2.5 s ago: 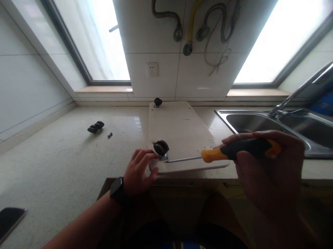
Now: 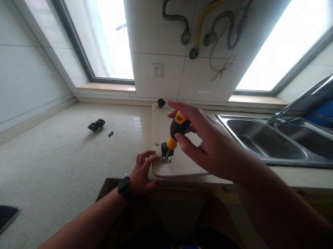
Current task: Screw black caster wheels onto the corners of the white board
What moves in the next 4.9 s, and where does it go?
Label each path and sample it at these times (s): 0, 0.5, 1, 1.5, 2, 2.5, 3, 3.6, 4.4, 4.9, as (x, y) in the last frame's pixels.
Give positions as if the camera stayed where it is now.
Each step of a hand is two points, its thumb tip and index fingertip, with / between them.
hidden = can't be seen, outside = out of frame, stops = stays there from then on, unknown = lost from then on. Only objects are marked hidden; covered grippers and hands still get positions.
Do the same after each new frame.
yellow and black screwdriver: (174, 136) (171, 132) (169, 133) (168, 134) (168, 135) (170, 135) (169, 135) (168, 136) (166, 134) (169, 136)
right hand: (180, 139)/(168, 105) (171, 125)/(162, 107) (168, 128)/(158, 108) (167, 133)/(156, 105) (165, 133)/(157, 112) (167, 132)/(162, 113) (170, 128)/(160, 108) (160, 129)/(168, 119) (161, 125)/(172, 114) (159, 132)/(169, 117)

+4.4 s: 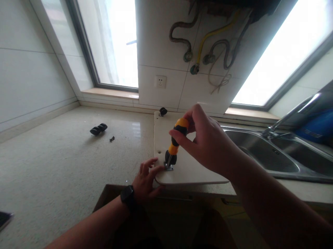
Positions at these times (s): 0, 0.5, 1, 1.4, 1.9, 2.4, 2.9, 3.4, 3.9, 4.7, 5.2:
yellow and black screwdriver: (175, 142) (178, 145) (180, 146) (175, 143) (179, 145) (181, 147) (179, 147) (181, 147) (180, 146) (177, 146) (182, 148)
left hand: (162, 185)/(163, 168) (162, 186)/(163, 168) (164, 161)/(166, 154) (175, 158)/(172, 158) (180, 162)/(175, 159) (177, 160)/(178, 157) (175, 160)/(177, 158) (177, 160)/(175, 158) (177, 159)/(178, 158) (174, 158)/(176, 157) (177, 157)/(179, 157)
right hand: (172, 134)/(181, 125) (170, 141)/(178, 127) (174, 141)/(173, 127) (181, 128)/(170, 119) (172, 135)/(193, 128) (177, 139)/(176, 129) (192, 140)/(174, 122) (177, 133)/(190, 129) (178, 135)/(176, 124) (174, 140)/(173, 123) (188, 130)/(178, 125)

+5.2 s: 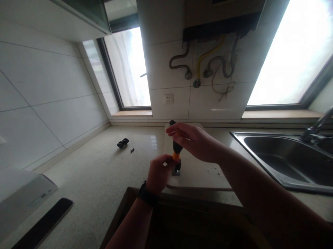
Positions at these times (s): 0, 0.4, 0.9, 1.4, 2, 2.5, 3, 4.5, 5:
left hand: (177, 161)/(178, 161) (176, 162)/(178, 161) (176, 161)/(179, 162) (174, 162)/(176, 161) (161, 160)/(162, 159) (164, 166)/(168, 171) (166, 168)/(169, 170) stops
right hand: (172, 138)/(168, 135) (167, 141)/(175, 136) (166, 143)/(173, 137) (168, 144)/(163, 134) (171, 148)/(164, 137) (166, 143)/(177, 140) (172, 146)/(162, 133) (173, 139)/(173, 132) (164, 150)/(175, 141)

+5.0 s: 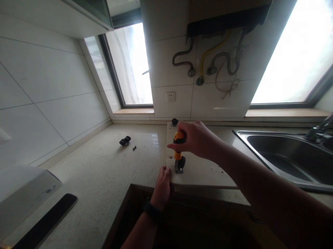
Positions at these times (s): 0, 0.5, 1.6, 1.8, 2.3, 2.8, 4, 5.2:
yellow and black screwdriver: (178, 150) (178, 149) (180, 151) (179, 151) (177, 151) (178, 153) (176, 165) (172, 167)
black caster wheel: (181, 163) (181, 163) (181, 163) (181, 163) (181, 163) (181, 163) (181, 163) (176, 175)
left hand: (170, 167)/(173, 168) (176, 166)/(174, 160) (184, 164)/(182, 162) (183, 160)/(183, 161) (181, 160)/(184, 159) (180, 163)/(184, 161) (181, 174)/(178, 176) (177, 181)/(173, 163)
right hand: (169, 147)/(180, 139) (169, 140)/(180, 136) (172, 139)/(184, 137) (172, 139)/(182, 138) (180, 139)/(170, 134) (176, 141)/(180, 140) (179, 163)/(169, 153) (172, 169)/(165, 158)

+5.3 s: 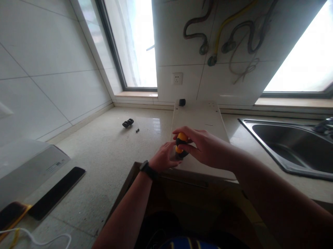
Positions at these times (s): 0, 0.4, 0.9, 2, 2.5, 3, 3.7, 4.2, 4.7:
yellow and black screwdriver: (181, 145) (180, 143) (180, 144) (178, 144) (178, 147) (212, 152) (255, 159) (231, 141) (212, 129)
black caster wheel: (183, 153) (182, 153) (182, 153) hidden hidden (182, 152) (196, 157) (195, 153) (193, 150)
left hand: (182, 163)/(181, 145) (182, 161)/(183, 151) (182, 160)/(181, 152) (181, 161)/(184, 154) (180, 161)/(183, 151) (178, 162)/(181, 145) (197, 165)/(195, 155) (191, 166)/(189, 154) (188, 162)/(188, 146)
right hand: (181, 145)/(173, 135) (181, 145)/(174, 135) (181, 145)/(175, 138) (172, 151)/(179, 143) (167, 152)/(180, 146) unknown

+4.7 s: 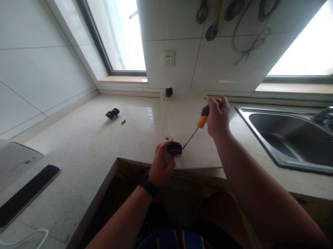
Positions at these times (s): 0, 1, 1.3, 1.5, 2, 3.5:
yellow and black screwdriver: (202, 121) (182, 122) (181, 122) (181, 122) (181, 122) hidden
black caster wheel: (175, 149) (174, 156) (175, 156) (175, 156) (175, 156) (176, 160)
left hand: (172, 159)/(172, 142) (172, 162)/(175, 148) (173, 163)/(175, 148) (173, 162)/(175, 148) (173, 162)/(176, 149) (171, 168)/(173, 148)
right hand: (210, 99)/(212, 104) (181, 103)/(183, 108) (181, 102)/(184, 107) (179, 103)/(182, 108) (179, 103)/(181, 108) unknown

